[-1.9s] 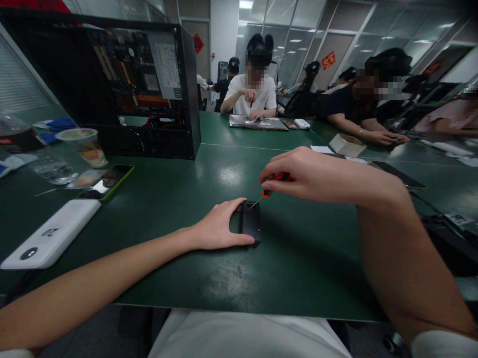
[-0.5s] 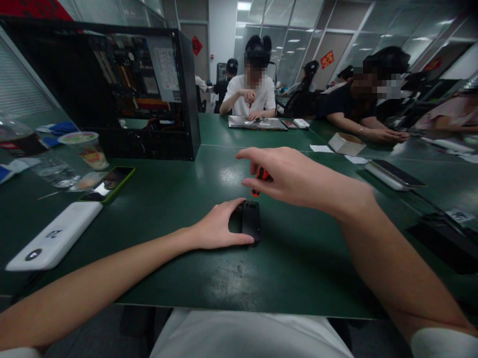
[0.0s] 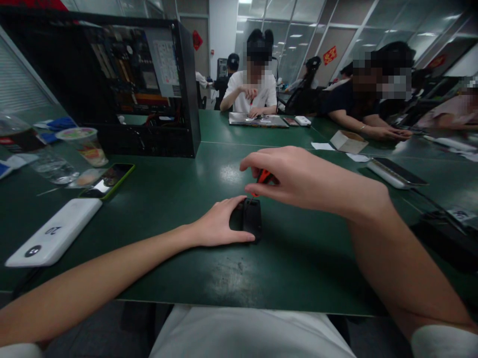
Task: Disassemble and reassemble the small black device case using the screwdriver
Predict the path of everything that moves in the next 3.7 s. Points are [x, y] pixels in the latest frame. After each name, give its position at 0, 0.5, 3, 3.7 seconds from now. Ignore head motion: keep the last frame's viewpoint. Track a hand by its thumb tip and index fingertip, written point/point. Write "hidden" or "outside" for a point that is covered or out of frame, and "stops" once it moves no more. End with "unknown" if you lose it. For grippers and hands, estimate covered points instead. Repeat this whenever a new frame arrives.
orange and black screwdriver: [261, 183] [264, 185] hidden [313, 230]
black case with green circuit board: [252, 220] [251, 219] [254, 235] [251, 239]
flat black case cover: [252, 216] [251, 215] [254, 230] [251, 235]
left hand: [256, 240]/[250, 198] [256, 240]/[249, 197] [256, 251]/[258, 214] [261, 253]/[263, 232]
right hand: [253, 186]/[242, 176] [264, 187]/[245, 184] unknown

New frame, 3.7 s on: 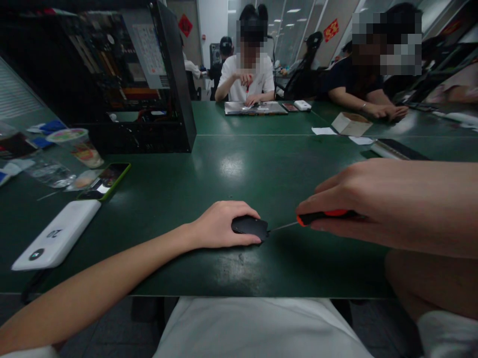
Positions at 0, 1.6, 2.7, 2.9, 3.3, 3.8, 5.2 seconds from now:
orange and black screwdriver: [312, 218] [312, 234] [288, 225] [289, 223] [289, 224] [290, 225] [283, 225]
black case with green circuit board: [250, 230] [251, 228] [253, 216] [251, 214] [251, 216] [253, 216] [252, 212]
flat black case cover: [250, 226] [251, 224] [252, 211] [251, 208] [251, 210] [252, 210] [251, 202]
left hand: [261, 243]/[262, 222] [262, 241]/[260, 221] [254, 220]/[251, 204] [255, 218]/[252, 203] [250, 221]/[253, 206] [251, 221]/[253, 205] [251, 215]/[251, 198]
right hand: [304, 215]/[311, 222] [305, 238]/[298, 231] [278, 225]/[274, 222] [281, 225]/[275, 220] [284, 229]/[280, 224] [290, 230]/[285, 224] [278, 231]/[280, 228]

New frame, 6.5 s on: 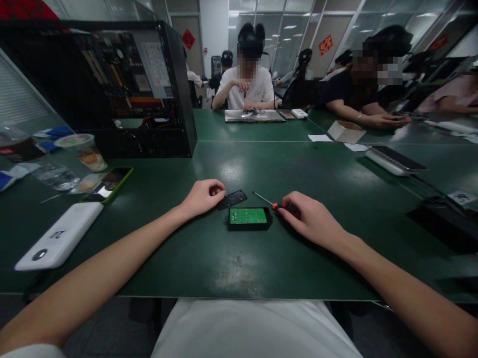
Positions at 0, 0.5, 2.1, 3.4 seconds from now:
black case with green circuit board: [249, 218] [248, 215] hidden [406, 182]
flat black case cover: [232, 199] [235, 194] [236, 199] [241, 193]
left hand: [225, 190]/[225, 192] [231, 197]/[236, 194] [227, 197]/[229, 197] [234, 202]/[244, 193]
right hand: [280, 207]/[282, 207] [272, 224]/[263, 209] unknown

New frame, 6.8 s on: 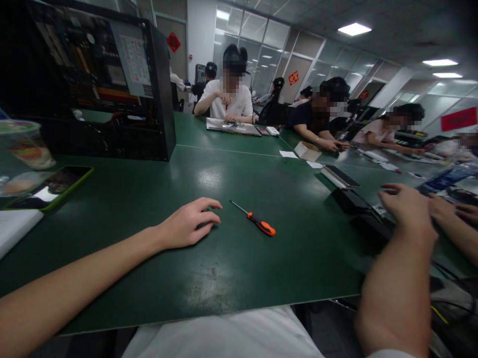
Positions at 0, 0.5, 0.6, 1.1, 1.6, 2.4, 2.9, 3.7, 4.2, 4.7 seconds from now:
orange and black screwdriver: [255, 220] [255, 220] [255, 220] [255, 220] [255, 220] [255, 220] [255, 220] [253, 216] [240, 206] [261, 205]
small black device case: [371, 230] [371, 230] [371, 230] hidden hidden hidden [283, 205] [217, 221] [214, 212] [222, 219]
left hand: [211, 222]/[220, 226] [212, 223]/[220, 227] [212, 224]/[220, 227] [212, 227]/[220, 232] [212, 231]/[220, 234] [214, 232]/[220, 235] [220, 230]/[227, 201] [221, 228]/[222, 213] [212, 204]/[208, 192] [221, 232]/[220, 194]

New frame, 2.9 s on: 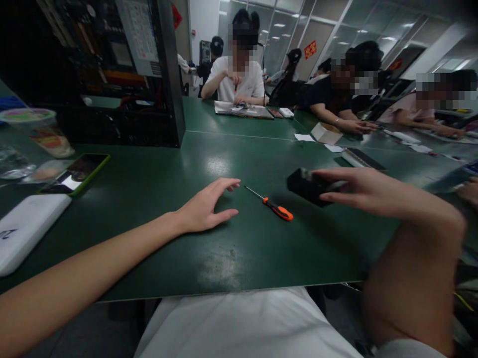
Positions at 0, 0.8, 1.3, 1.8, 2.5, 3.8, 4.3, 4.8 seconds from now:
orange and black screwdriver: [272, 206] [267, 201] [255, 191] [281, 189] [294, 194] [292, 186] stops
small black device case: [311, 187] [234, 205] [229, 197] [238, 203] [247, 209] stops
left hand: [236, 215]/[243, 186] [237, 212]/[236, 198] [226, 189]/[221, 177] [237, 216]/[234, 180] [252, 235]/[245, 187] [244, 227]/[256, 211] stops
right hand: [306, 200]/[291, 182] [268, 206]/[260, 202] [258, 193]/[251, 180] [276, 191]/[284, 163] [290, 203]/[315, 177] [290, 186]/[300, 161] [299, 183]/[302, 158] [302, 178]/[302, 156]

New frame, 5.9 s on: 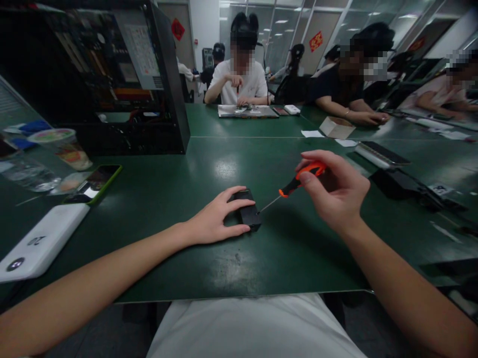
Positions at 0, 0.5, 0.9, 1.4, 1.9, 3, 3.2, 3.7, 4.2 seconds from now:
orange and black screwdriver: [293, 185] [294, 186] [296, 177] [275, 195] [278, 194] [278, 191] [277, 190] [237, 168] [251, 168]
left hand: [247, 230]/[255, 204] [247, 231]/[254, 205] [247, 229]/[248, 194] [247, 229]/[250, 202] [247, 228]/[251, 202] [248, 229]/[249, 193] stops
right hand: [300, 177]/[299, 158] [293, 181]/[298, 174] [299, 176]/[305, 161] [279, 195]/[278, 181] [283, 193]/[282, 182] [282, 192]/[284, 162] [281, 194]/[279, 167] [229, 171]/[219, 167] [245, 165]/[236, 159]

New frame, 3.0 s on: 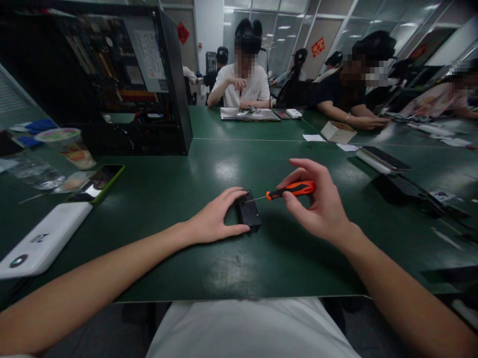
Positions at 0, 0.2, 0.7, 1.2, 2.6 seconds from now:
orange and black screwdriver: [280, 193] [278, 192] [239, 170] [253, 169] [252, 179]
right hand: [283, 194]/[286, 164] [282, 196]/[281, 169] [232, 172]/[222, 169] [247, 167]/[239, 161] [250, 181]/[238, 178]

